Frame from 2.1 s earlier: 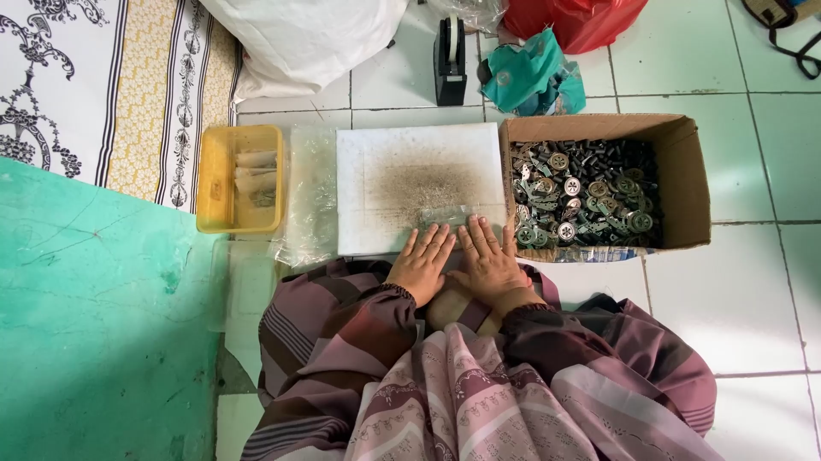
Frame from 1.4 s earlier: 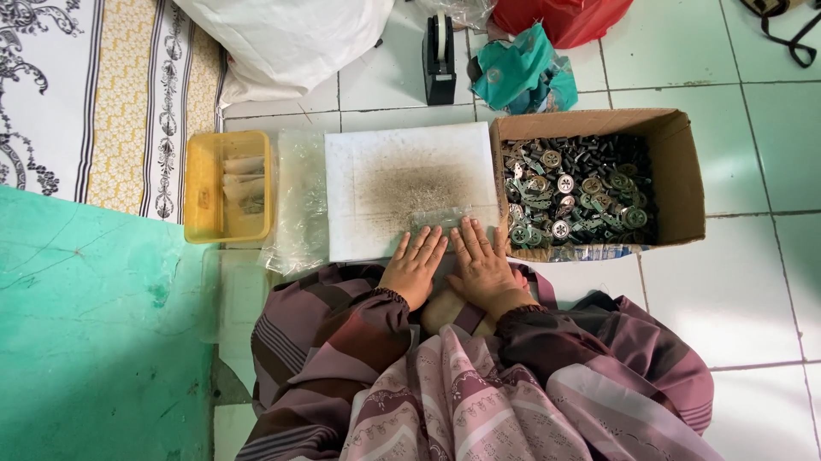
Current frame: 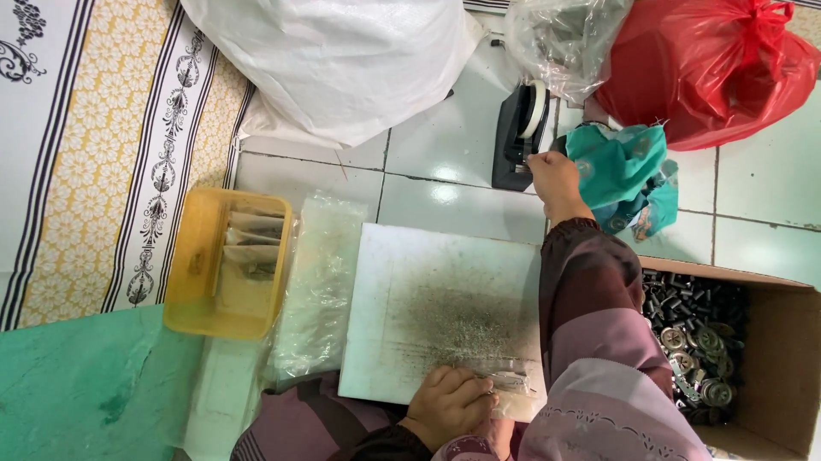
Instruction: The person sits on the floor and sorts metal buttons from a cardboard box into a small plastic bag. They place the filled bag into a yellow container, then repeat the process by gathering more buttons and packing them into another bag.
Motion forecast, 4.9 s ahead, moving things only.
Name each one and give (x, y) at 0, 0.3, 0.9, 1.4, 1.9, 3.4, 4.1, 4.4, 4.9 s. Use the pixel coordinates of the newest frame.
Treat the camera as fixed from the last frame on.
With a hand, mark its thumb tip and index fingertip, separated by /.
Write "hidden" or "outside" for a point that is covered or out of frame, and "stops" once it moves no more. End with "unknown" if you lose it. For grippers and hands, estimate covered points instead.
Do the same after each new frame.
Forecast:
strip of clear tape: (531, 151) (534, 148) (526, 173) (523, 197) (540, 296) (513, 379) hidden hidden hidden
left hand: (498, 395)/(489, 402) (499, 406)/(493, 398) (490, 403)/(494, 400) (486, 407)/(487, 404) (500, 410)/(493, 396) (498, 405)/(497, 398) (493, 403)/(503, 387) (489, 399)/(503, 382) (485, 405)/(488, 394)
right hand: (533, 157)/(530, 167) (536, 157)/(536, 162) (521, 183)/(523, 184) (518, 204)/(539, 192) (545, 293)/(560, 285) (516, 386)/(536, 389) (514, 421)/(523, 396) (502, 432)/(512, 403) (513, 413)/(523, 387)

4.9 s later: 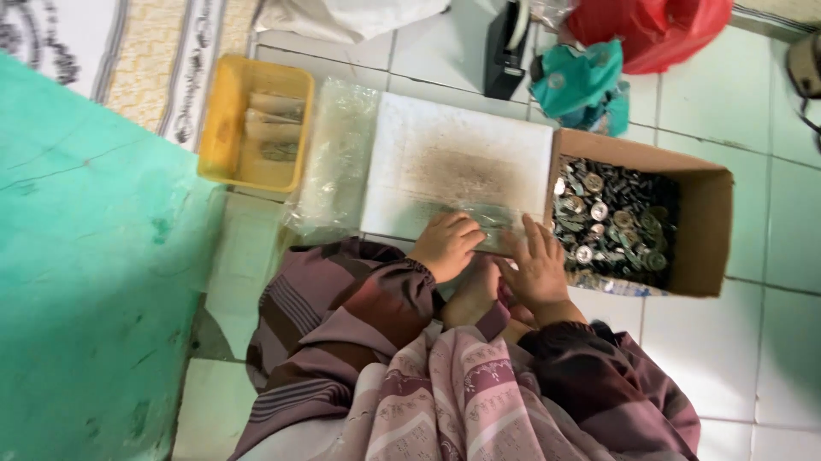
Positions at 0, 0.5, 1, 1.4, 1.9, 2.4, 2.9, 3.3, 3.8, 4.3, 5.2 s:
small clear plastic bag of buttons: (490, 227) (461, 234) (274, 132) (261, 124) (275, 141) (260, 141) stops
teal patterned cloth: (577, 79) (577, 79) (577, 79) (577, 79) (577, 79) (577, 79) (577, 79) (577, 79) (577, 79) (587, 63) (536, 286)
left hand: (473, 251)/(477, 239) (440, 232)/(435, 233) (250, 128)/(244, 140) (234, 128)/(241, 132) (271, 154)/(273, 147) (397, 260)/(393, 238) (547, 288)/(551, 269) (564, 250)/(570, 238) (577, 173)/(583, 166) (542, 175)/(549, 170) (580, 370)/(570, 348)
right hand: (495, 260)/(505, 233) (480, 235)/(476, 229) (304, 136)/(303, 132) (279, 138)/(287, 138) (282, 160)/(288, 152) (395, 251)/(401, 240) (560, 265)/(564, 256) (581, 235)/(582, 229) (602, 112)/(611, 112) (586, 79)/(589, 79) (601, 329)/(586, 316)

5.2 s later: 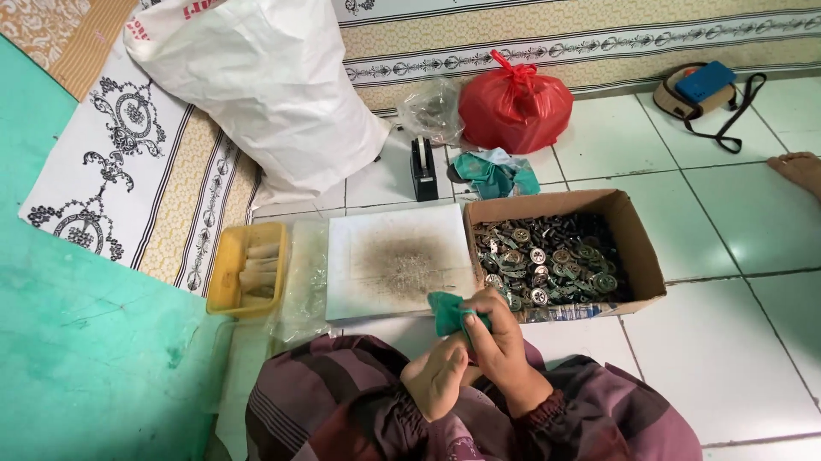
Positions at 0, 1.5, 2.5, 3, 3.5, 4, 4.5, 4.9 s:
teal patterned cloth: (452, 312) (469, 301) (489, 182) stops
left hand: (461, 351)/(477, 348) (477, 277)/(475, 282) (482, 247)/(486, 234) (506, 303)/(508, 293) (504, 300)/(507, 291) (418, 291)/(419, 275) (467, 291)/(466, 281) (532, 320)/(513, 310)
right hand: (471, 315)/(463, 312) (483, 293)/(481, 278) (543, 215)/(541, 211) (537, 277)/(542, 272) (536, 275)/(540, 273) (428, 277)/(430, 273) (479, 285)/(482, 277) (534, 301)/(533, 286)

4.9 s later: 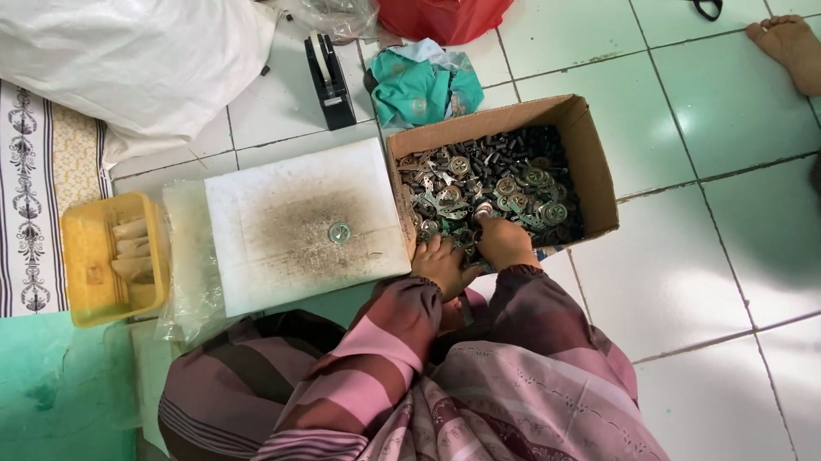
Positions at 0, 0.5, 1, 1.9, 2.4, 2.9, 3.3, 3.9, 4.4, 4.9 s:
round metal button: (484, 211) (467, 233) (350, 249) (346, 241) stops
round metal button: hidden hidden hidden hidden (486, 212) (454, 217) (351, 254) stops
round metal button: hidden hidden hidden hidden hidden hidden hidden (482, 222) (489, 216) (387, 226)
left hand: (480, 268)/(460, 254) (464, 261)/(457, 237) (350, 282)/(342, 259) (451, 254)/(450, 238) (450, 260)/(456, 249) (432, 251)/(438, 231) (341, 290)/(345, 263) (451, 258)/(457, 244) (448, 260)/(451, 241) (370, 257)/(372, 229)
right hand: (482, 239)/(481, 220) (475, 228)/(473, 222) (356, 250)/(356, 240) (492, 213)/(491, 204) (487, 221)/(490, 213) (462, 216)/(459, 206) (359, 256)/(354, 242) (488, 227)/(492, 215) (487, 226)/(493, 221) (390, 229)/(394, 224)

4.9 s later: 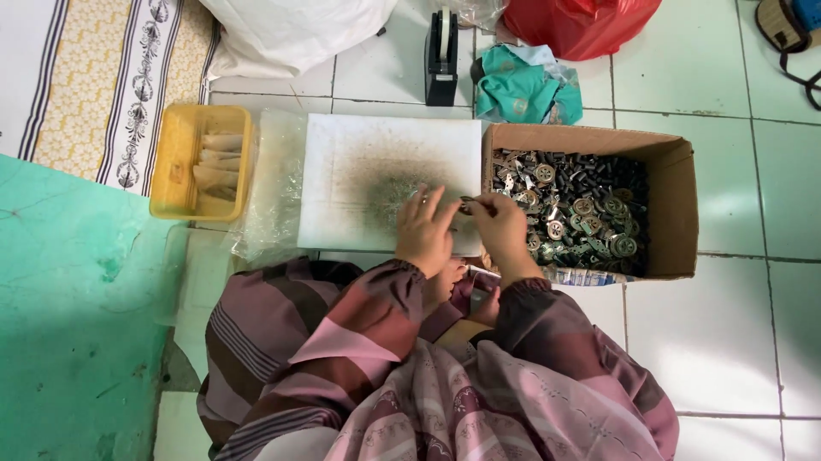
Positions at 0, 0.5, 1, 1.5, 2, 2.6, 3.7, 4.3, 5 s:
round metal button: (467, 205) (433, 196) stops
round metal button: hidden hidden (563, 230) (546, 209) (443, 205) hidden (446, 209) stops
round metal button: hidden hidden hidden hidden hidden hidden (613, 232) (449, 232) (454, 225)
left hand: (446, 228)/(457, 202) (415, 218)/(422, 197) (531, 243)/(529, 243) (536, 214)/(537, 203) (429, 207)/(436, 200) (483, 224)/(487, 211) (587, 253)/(591, 236) (432, 241)/(437, 230) (566, 249)/(567, 242)
right hand: (470, 208)/(472, 205) (437, 193)/(443, 188) (553, 239)/(570, 233) (554, 214)/(550, 210) (448, 208)/(445, 202) (500, 216)/(500, 206) (609, 247)/(606, 242) (456, 229)/(454, 220) (621, 241)/(627, 231)

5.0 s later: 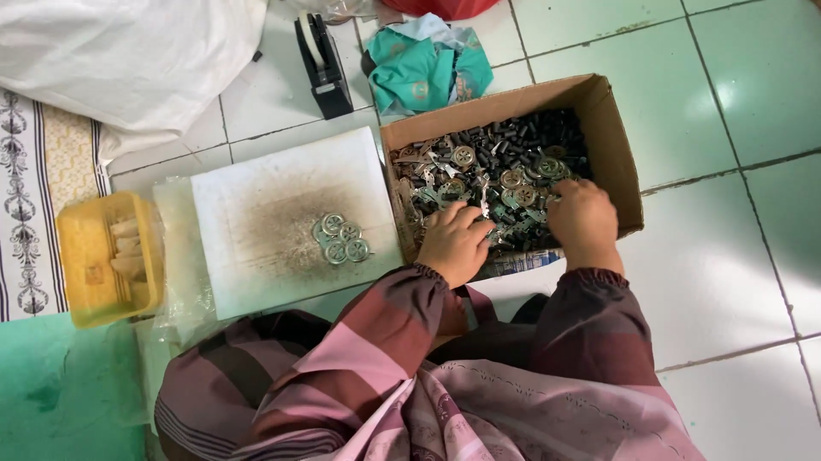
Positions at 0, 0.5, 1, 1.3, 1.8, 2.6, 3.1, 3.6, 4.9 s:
round metal button: (553, 202) (559, 207) (488, 217) (367, 217) (357, 216) (349, 214) stops
round metal button: hidden hidden hidden hidden hidden (528, 199) (481, 190) (376, 222) (364, 228)
left hand: (486, 238)/(488, 229) (516, 240)/(516, 233) (475, 248)/(481, 219) (355, 254)/(359, 226) (340, 246)/(341, 228) (497, 221)/(510, 204) (467, 229)/(467, 196) (352, 268)/(353, 244) (450, 253)/(452, 243)
right hand: (553, 205)/(557, 192) (564, 209)/(564, 195) (494, 215)/(493, 200) (377, 224)/(374, 207) (361, 215)/(358, 206) (526, 204)/(543, 194) (482, 200)/(485, 192) (375, 229)/(377, 221) (468, 241)/(479, 219)

